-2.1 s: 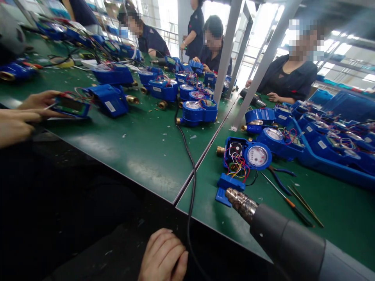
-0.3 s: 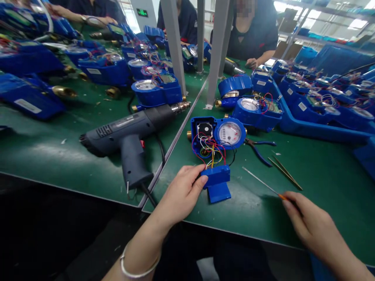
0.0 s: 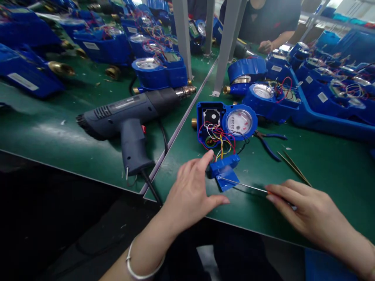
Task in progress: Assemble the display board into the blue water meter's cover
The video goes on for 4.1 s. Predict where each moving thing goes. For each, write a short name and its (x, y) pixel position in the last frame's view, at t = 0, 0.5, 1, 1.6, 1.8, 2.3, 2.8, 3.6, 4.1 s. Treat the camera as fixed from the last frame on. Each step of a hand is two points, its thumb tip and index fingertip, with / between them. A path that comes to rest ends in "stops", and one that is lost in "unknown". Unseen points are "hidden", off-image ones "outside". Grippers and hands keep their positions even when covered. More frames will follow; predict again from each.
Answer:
orange and black screwdriver: (270, 193) (269, 181) (266, 176) (265, 178) (264, 179) (266, 178) (269, 183) (262, 206) (257, 201)
blue display board cover: (224, 171) (223, 167) (223, 167) (224, 167) (224, 167) (224, 167) (222, 168) (222, 168) (217, 161)
left hand: (225, 201)/(211, 153) (221, 185)/(214, 155) (220, 186)/(215, 155) (220, 185)/(215, 155) (220, 185)/(216, 155) (221, 186)/(217, 155) (220, 185)/(216, 156) (218, 185)/(215, 157) (215, 178)/(209, 155)
right hand: (273, 202)/(266, 195) (269, 186)/(264, 181) (268, 185)/(267, 182) (266, 184)/(264, 180) (263, 184)/(260, 181) (269, 189)/(265, 181) (280, 196)/(272, 188) (272, 224)/(260, 203) (259, 211)/(252, 196)

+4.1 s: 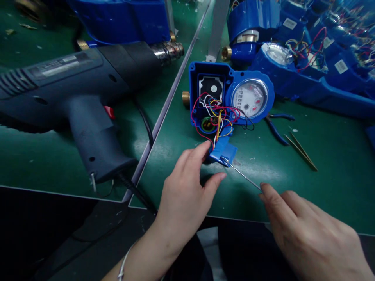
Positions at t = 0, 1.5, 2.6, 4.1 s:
orange and black screwdriver: (267, 193) (260, 193) (281, 188) (255, 161)
blue display board cover: (222, 152) (229, 155) (229, 159) (231, 152)
left hand: (218, 172)/(211, 144) (219, 168)/(221, 150) (221, 166)/(220, 150) (209, 172)/(220, 164)
right hand: (273, 206)/(263, 189) (279, 214)/(257, 186) (284, 207)/(280, 183) (232, 186)/(245, 151)

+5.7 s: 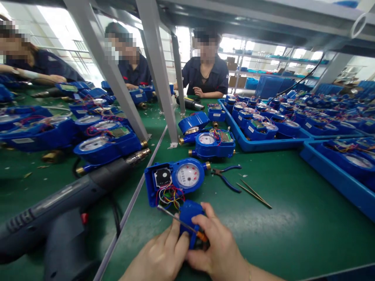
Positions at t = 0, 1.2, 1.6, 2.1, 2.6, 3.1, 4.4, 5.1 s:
orange and black screwdriver: (198, 233) (232, 229) outside outside outside outside (257, 259) (246, 222)
blue display board cover: (191, 219) (194, 228) (193, 227) (192, 229) (191, 229) (187, 228) (189, 235) (182, 251)
left hand: (176, 246)/(188, 235) (172, 217)/(194, 207) (164, 223)/(188, 204) (170, 220)/(189, 202) (172, 224)/(183, 204) (169, 226)/(180, 205) (168, 228)/(176, 214) (164, 228)/(192, 219)
right hand: (188, 254)/(194, 221) (229, 250)/(221, 223) outside outside outside outside outside/(247, 251) (244, 233)/(240, 215)

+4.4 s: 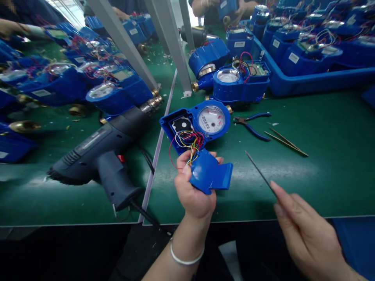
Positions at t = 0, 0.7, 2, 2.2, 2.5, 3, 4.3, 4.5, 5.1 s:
orange and black screwdriver: (274, 193) (264, 165) stops
blue-handled cutting pliers: (250, 124) (250, 124) (250, 124) (250, 124) (249, 124) (239, 161) (240, 164) stops
blue display board cover: (209, 173) (203, 184) (200, 184) (202, 184) (204, 182) (208, 179) (213, 175) (214, 174) (216, 171)
left hand: (186, 166)/(193, 155) (182, 166)/(211, 159) (183, 167)/(204, 158) (184, 165)/(206, 157) (183, 169)/(201, 157) (184, 168)/(198, 155) (190, 169)/(200, 153) (195, 168)/(202, 153) (195, 168)/(205, 152)
right hand: (277, 213)/(270, 187) (264, 173)/(260, 159) (265, 139)/(272, 124) (249, 139)/(252, 111) (247, 130)/(248, 116) (242, 170)/(235, 152) (243, 174)/(234, 155) (244, 175)/(237, 158) (244, 175)/(235, 160)

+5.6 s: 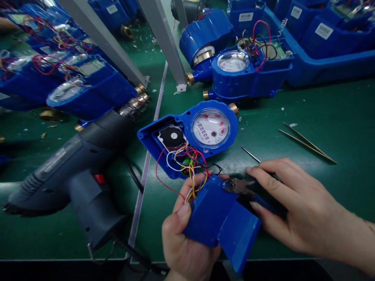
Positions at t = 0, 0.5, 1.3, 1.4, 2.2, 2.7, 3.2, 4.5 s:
orange and black screwdriver: (275, 176) (275, 176) (275, 176) (275, 176) (275, 176) (275, 176) (275, 176) (287, 179)
blue-handled cutting pliers: (254, 194) (253, 189) (257, 177) (259, 171) (259, 179) (267, 188) (269, 162) (252, 231)
blue display board cover: (220, 219) (220, 218) (218, 219) (216, 222) (224, 219) (225, 209) (225, 216) (211, 210)
left hand: (185, 204)/(204, 178) (188, 200)/(206, 178) (189, 196)/(212, 176) (185, 193)/(211, 176) (201, 213)/(218, 181) (235, 222)/(221, 178) (232, 228)/(226, 185) (207, 213)/(198, 204)
right hand: (258, 204)/(247, 176) (259, 197)/(250, 169) (260, 190)/(248, 181) (262, 184)/(251, 164) (267, 190)/(256, 168) (259, 196)/(248, 168) (273, 173)/(268, 152) (281, 192)/(277, 165)

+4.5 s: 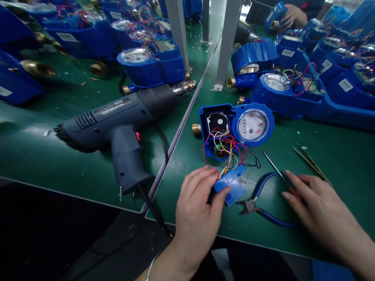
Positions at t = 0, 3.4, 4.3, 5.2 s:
orange and black screwdriver: (290, 186) hidden (255, 173) (253, 176)
blue display board cover: (230, 185) (229, 189) (237, 190) (238, 191)
left hand: (225, 188)/(222, 177) (219, 189)/(221, 179) (222, 181)/(211, 189) (223, 185)/(211, 195)

